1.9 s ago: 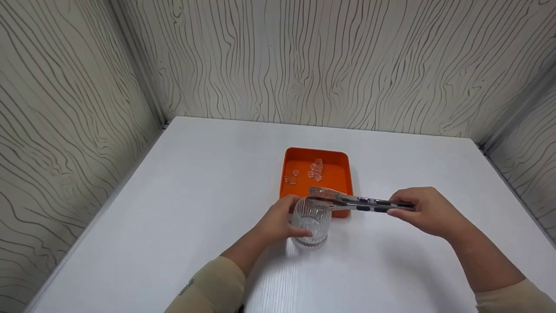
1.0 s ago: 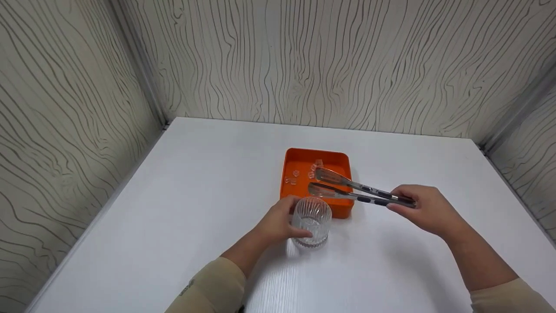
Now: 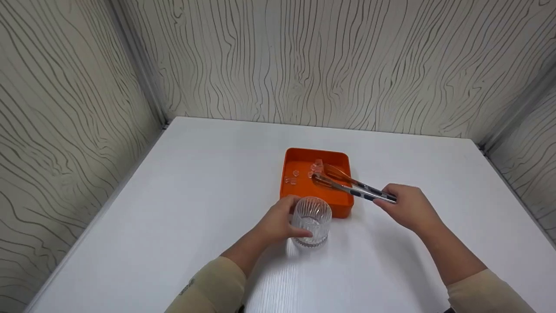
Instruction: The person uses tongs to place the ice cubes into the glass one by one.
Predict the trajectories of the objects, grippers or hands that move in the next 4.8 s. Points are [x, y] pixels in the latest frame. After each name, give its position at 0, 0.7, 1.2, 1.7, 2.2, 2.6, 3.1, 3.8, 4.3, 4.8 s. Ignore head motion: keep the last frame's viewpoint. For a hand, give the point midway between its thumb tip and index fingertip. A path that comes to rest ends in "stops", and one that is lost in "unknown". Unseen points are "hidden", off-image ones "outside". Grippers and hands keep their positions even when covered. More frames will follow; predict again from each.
metal tongs with black grips: [352, 186] [345, 188] [342, 187] [339, 187] [338, 186] [339, 187] [344, 185] [353, 181] [357, 183] [360, 192]
right hand: [384, 210] [374, 212] [370, 211] [366, 211] [366, 210] [366, 210] [371, 208] [385, 206] [390, 208] [393, 215]

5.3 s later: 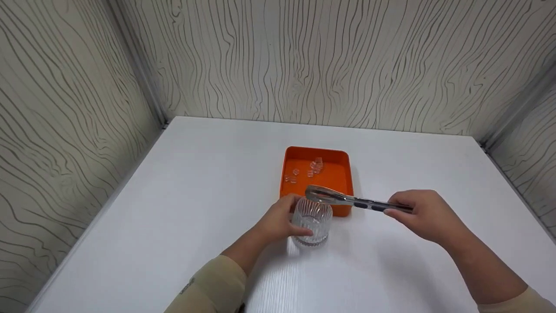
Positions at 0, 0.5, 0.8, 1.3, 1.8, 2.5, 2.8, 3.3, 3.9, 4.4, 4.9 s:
metal tongs with black grips: [358, 202] [356, 209] [356, 209] [358, 205] [357, 192] [354, 175] [349, 174] [343, 177] [339, 176] [338, 178] [333, 179]
right hand: [392, 221] [389, 226] [388, 227] [390, 225] [392, 215] [385, 199] [378, 198] [370, 201] [366, 199] [365, 200] [359, 201]

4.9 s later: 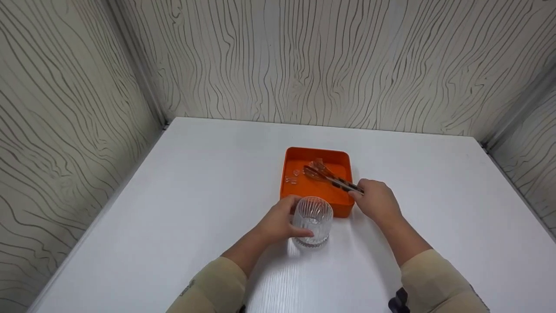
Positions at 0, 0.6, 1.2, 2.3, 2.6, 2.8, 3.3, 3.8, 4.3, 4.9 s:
metal tongs with black grips: [334, 180] [334, 181] [343, 177] [360, 186] [361, 196] [360, 204] [358, 208] [359, 205] [360, 195] [357, 180]
clear ice cube: [310, 171] [310, 171] [314, 164] [315, 177] [313, 190] [312, 198] [310, 204] hidden hidden hidden
right hand: [359, 202] [361, 203] [372, 199] [394, 206] [397, 214] [396, 220] [394, 223] [394, 221] [396, 214] [390, 202]

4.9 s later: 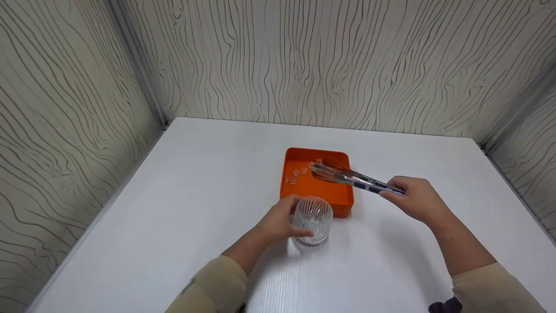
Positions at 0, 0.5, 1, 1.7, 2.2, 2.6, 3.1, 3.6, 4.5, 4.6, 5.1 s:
metal tongs with black grips: [356, 180] [350, 176] [343, 174] [337, 175] [337, 175] [339, 176] [344, 178] [352, 176] [358, 188] [359, 192] [358, 206]
clear ice cube: [320, 166] [320, 166] [320, 166] [320, 166] [319, 164] [319, 165] [321, 167] [322, 163] [314, 176] [313, 180] [310, 198]
right hand: [388, 203] [379, 199] [369, 197] [362, 199] [362, 199] [365, 200] [370, 200] [380, 198] [391, 210] [392, 214] [393, 224]

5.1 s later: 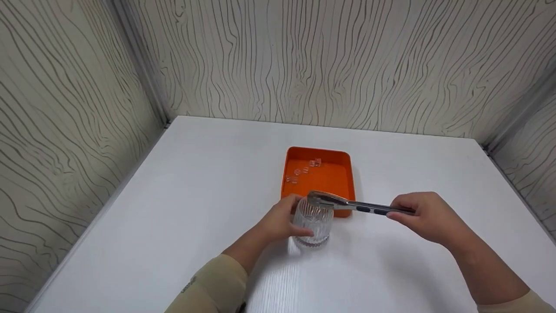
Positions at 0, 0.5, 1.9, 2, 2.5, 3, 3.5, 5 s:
metal tongs with black grips: [360, 206] [358, 209] [358, 188] [358, 184] [353, 172] [347, 170] [338, 173] [335, 174]
right hand: [395, 224] [392, 227] [392, 212] [391, 208] [382, 198] [372, 195] [361, 196] [358, 196]

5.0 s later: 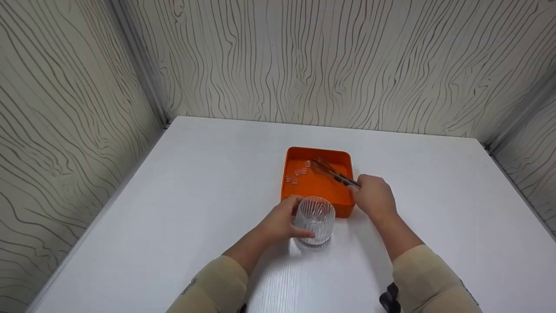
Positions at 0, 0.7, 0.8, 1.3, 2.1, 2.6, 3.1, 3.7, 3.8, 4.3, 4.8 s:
metal tongs with black grips: [335, 175] [335, 175] [337, 174] [345, 174] [355, 175] [365, 184] [369, 200] [369, 212] [369, 212] [370, 210] [367, 201]
clear ice cube: [314, 163] [315, 162] [315, 162] [319, 161] [317, 159] [318, 168] [315, 188] [316, 204] [316, 204] hidden hidden
right hand: [358, 197] [359, 197] [360, 197] [370, 196] [386, 199] [399, 208] [405, 223] [404, 230] [404, 230] [405, 228] [402, 222]

